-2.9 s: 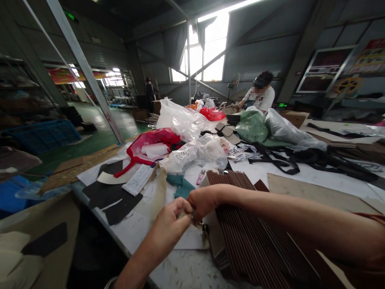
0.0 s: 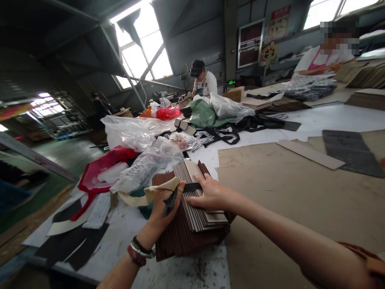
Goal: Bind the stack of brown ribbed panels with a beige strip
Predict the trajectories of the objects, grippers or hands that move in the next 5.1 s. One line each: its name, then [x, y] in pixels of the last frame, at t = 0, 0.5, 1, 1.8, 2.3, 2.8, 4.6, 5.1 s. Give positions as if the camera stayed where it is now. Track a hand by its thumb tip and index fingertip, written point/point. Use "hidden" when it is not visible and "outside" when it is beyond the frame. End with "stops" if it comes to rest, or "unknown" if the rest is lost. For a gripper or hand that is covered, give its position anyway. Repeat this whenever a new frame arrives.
stack of brown ribbed panels: [189, 210] [193, 213] [191, 218] [180, 214] [194, 209] [201, 217] stops
beige fabric strip: [147, 190] [150, 187] [142, 188] [134, 181] [140, 179] [135, 193] hidden hidden
black fabric strip: [183, 190] [190, 184] [192, 189] [156, 193] [166, 178] [177, 189] hidden hidden
right hand: [186, 201]/[196, 173] [196, 193]/[200, 193] [197, 200]/[203, 200] [206, 193]/[193, 204] [215, 186]/[206, 196] [187, 169]/[182, 166] unknown

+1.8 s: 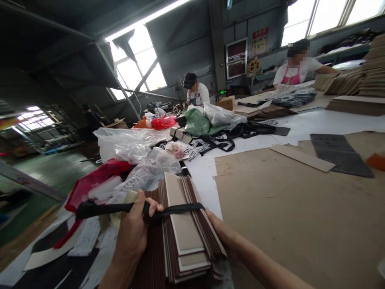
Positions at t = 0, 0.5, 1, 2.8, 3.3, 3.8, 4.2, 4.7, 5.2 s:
stack of brown ribbed panels: [180, 233] [195, 226] [203, 234] [203, 229] stops
beige fabric strip: [129, 201] [136, 199] [131, 214] hidden hidden [164, 194] [132, 219] [154, 213] [132, 220]
black fabric strip: [153, 211] [164, 195] [176, 205] hidden hidden [186, 177] [171, 199] [181, 213] [180, 209]
left hand: [148, 187]/[150, 210] [170, 178]/[171, 206] [183, 188]/[187, 213] unknown
right hand: [206, 207]/[193, 219] [215, 198]/[206, 209] [185, 182]/[180, 180] unknown

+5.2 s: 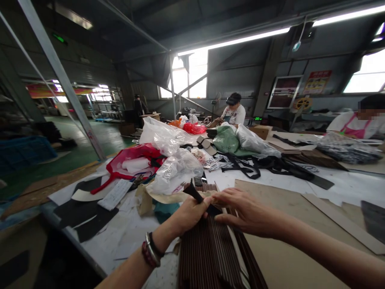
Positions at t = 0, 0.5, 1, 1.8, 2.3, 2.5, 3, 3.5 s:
beige fabric strip: [168, 197] [170, 197] [166, 205] [168, 199] [201, 192] [199, 192] [177, 196] [189, 215]
black fabric strip: [208, 207] [204, 189] [203, 192] [201, 198] [196, 215] [199, 208] [215, 178] [225, 211]
left hand: [214, 197]/[208, 211] [214, 202]/[207, 217] [204, 209]/[211, 197] [201, 192]/[208, 210] [186, 202]/[184, 227] [187, 191]/[193, 212] [222, 172]/[220, 202] [232, 209]/[231, 237]
right hand: [216, 218]/[215, 207] [208, 206]/[211, 214] [210, 204]/[219, 212] [210, 193]/[220, 200] [228, 213]/[235, 217] [235, 192]/[239, 201] [243, 154]/[240, 161] [241, 169]/[237, 171]

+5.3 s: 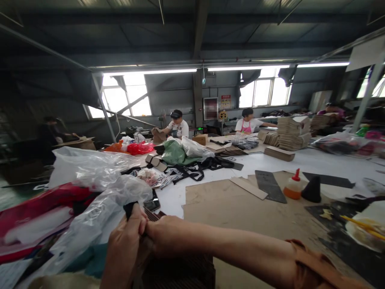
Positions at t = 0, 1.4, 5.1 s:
beige fabric strip: [141, 257] [158, 234] [150, 239]
right hand: [147, 253]/[140, 234] [161, 194]/[160, 198] [159, 233]/[147, 242]

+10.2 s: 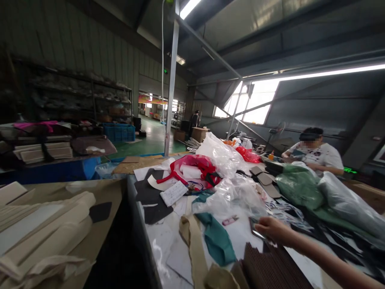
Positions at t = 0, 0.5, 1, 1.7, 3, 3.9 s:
beige fabric strip: hidden hidden [222, 288] outside outside outside
pink thread snips: [230, 220] [234, 221] [288, 221] hidden hidden outside
right hand: [255, 223]/[260, 231] [225, 223]/[229, 227] [287, 214]/[283, 223] unknown

